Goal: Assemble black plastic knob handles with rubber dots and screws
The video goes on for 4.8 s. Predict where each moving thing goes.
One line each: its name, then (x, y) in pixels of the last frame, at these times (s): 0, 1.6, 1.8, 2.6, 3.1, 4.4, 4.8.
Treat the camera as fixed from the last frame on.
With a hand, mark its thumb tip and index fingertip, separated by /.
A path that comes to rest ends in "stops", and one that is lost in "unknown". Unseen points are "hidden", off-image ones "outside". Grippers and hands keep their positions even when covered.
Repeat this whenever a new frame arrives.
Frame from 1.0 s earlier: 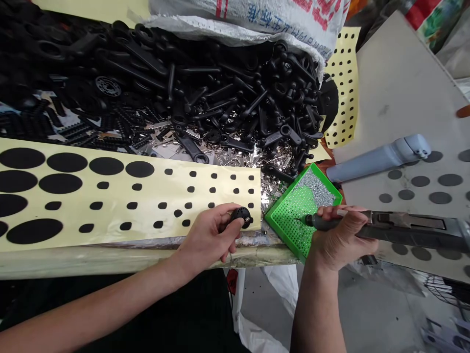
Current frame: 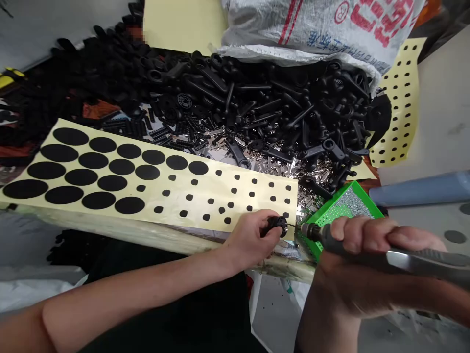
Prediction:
black plastic knob handle: (276, 226) (279, 224) (263, 216) (180, 223) (138, 224) (177, 188) (174, 184)
round black adhesive pad: (198, 168) (198, 168) (198, 168) (198, 168) (198, 168) (189, 174) (193, 174)
left hand: (283, 230)/(284, 226) (287, 238)/(290, 215) (271, 237)/(271, 199) (184, 245)/(199, 225) (144, 250)/(173, 211) (170, 193)/(182, 180) (165, 193)/(196, 165)

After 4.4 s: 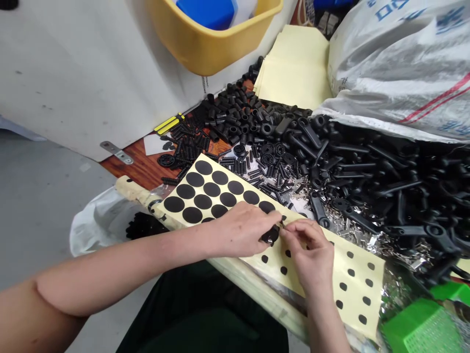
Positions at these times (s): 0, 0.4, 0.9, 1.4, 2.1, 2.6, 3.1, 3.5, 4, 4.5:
black plastic knob handle: (270, 233) (269, 229) (302, 258) stops
round black adhesive pad: (282, 223) (294, 230) (335, 270) (313, 265) (310, 262) (309, 261) (311, 263) (311, 264) (319, 270) (312, 265)
left hand: (267, 238)/(274, 225) (264, 239)/(288, 215) (312, 275)/(308, 244) (305, 273)/(309, 249) stops
right hand: (284, 228)/(286, 232) (301, 241)/(306, 243) (343, 286)/(356, 261) (324, 279)/(336, 260) (320, 275)/(332, 258) (320, 275)/(331, 259) (320, 276)/(332, 262) (321, 278)/(331, 263) (331, 283)/(338, 263) (320, 277)/(330, 259)

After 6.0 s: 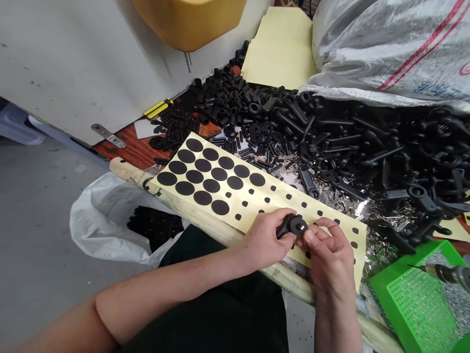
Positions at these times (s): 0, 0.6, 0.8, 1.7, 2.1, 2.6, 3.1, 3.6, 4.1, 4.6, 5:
black plastic knob handle: (289, 226) (289, 225) (288, 226) (267, 261) (160, 224) (159, 227) hidden hidden hidden hidden hidden
small black coil spring: hidden hidden hidden hidden hidden hidden hidden hidden hidden (249, 151) (282, 168)
left hand: (293, 236)/(300, 217) (294, 237)/(300, 218) (295, 236)/(301, 221) (274, 287)/(290, 245) (163, 234)/(173, 228) (165, 241)/(171, 239) (259, 229)/(271, 228) (258, 224)/(273, 222) (257, 226)/(273, 222) (260, 227)/(273, 222) (207, 130)/(217, 126)

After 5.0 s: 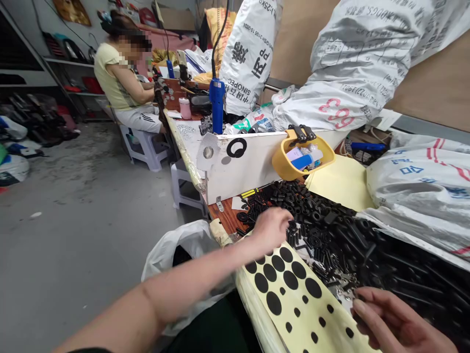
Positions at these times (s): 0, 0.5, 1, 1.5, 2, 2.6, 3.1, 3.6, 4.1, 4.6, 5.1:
small black coil spring: (353, 293) (398, 327) outside outside hidden hidden hidden hidden hidden hidden hidden
left hand: (290, 228)/(295, 226) (290, 213)/(291, 216) outside outside outside outside outside outside outside outside (327, 351)/outside
right hand: (352, 303)/(349, 290) (416, 326)/(405, 325) outside outside outside outside outside outside outside outside outside

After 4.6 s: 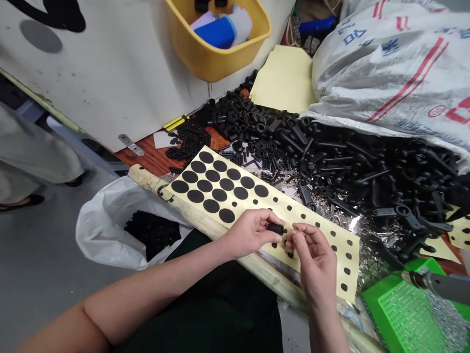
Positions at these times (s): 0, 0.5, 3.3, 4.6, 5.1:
small silver metal strip: hidden hidden (312, 253) (343, 281) (355, 285)
left hand: (282, 243)/(284, 229) (268, 230)/(275, 234) (290, 156)/(290, 155) (350, 275)/(338, 258) (339, 270)/(338, 249)
right hand: (293, 234)/(292, 229) (341, 227)/(334, 225) (324, 246)/(321, 239) (343, 291)/(353, 289) (350, 293)/(365, 295)

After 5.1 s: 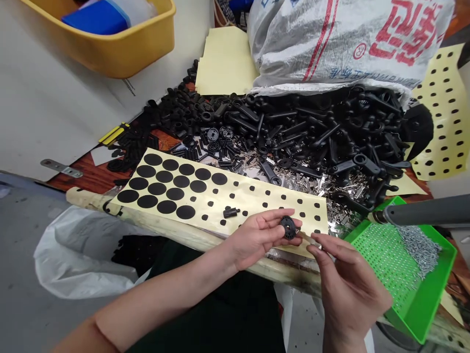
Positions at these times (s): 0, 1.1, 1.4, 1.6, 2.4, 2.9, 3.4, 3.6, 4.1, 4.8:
small silver metal strip: (311, 241) (297, 238) (297, 236) (296, 237) (291, 233) (290, 234) (291, 234) (290, 235) (290, 236) (293, 242)
round black plastic cap: (288, 227) (289, 230) (289, 228) (289, 229) (288, 228) (288, 229) (289, 230) (289, 231) (288, 233) (290, 238)
left hand: (292, 231)/(296, 213) (296, 243)/(299, 222) (295, 243)/(299, 222) (295, 244)/(298, 223) (295, 242)/(298, 222) (298, 243)/(297, 224) (298, 244)/(297, 224) (297, 246)/(297, 225) (297, 248)/(296, 227) (298, 254)/(299, 232)
right hand: (309, 250)/(319, 247) (299, 246)/(302, 243) (302, 244)/(302, 240) (299, 243)/(300, 240) (296, 239)/(298, 238) (295, 238)/(298, 239) (294, 237)/(298, 240) (295, 238)/(299, 242) (294, 238)/(298, 245) (295, 246)/(300, 252)

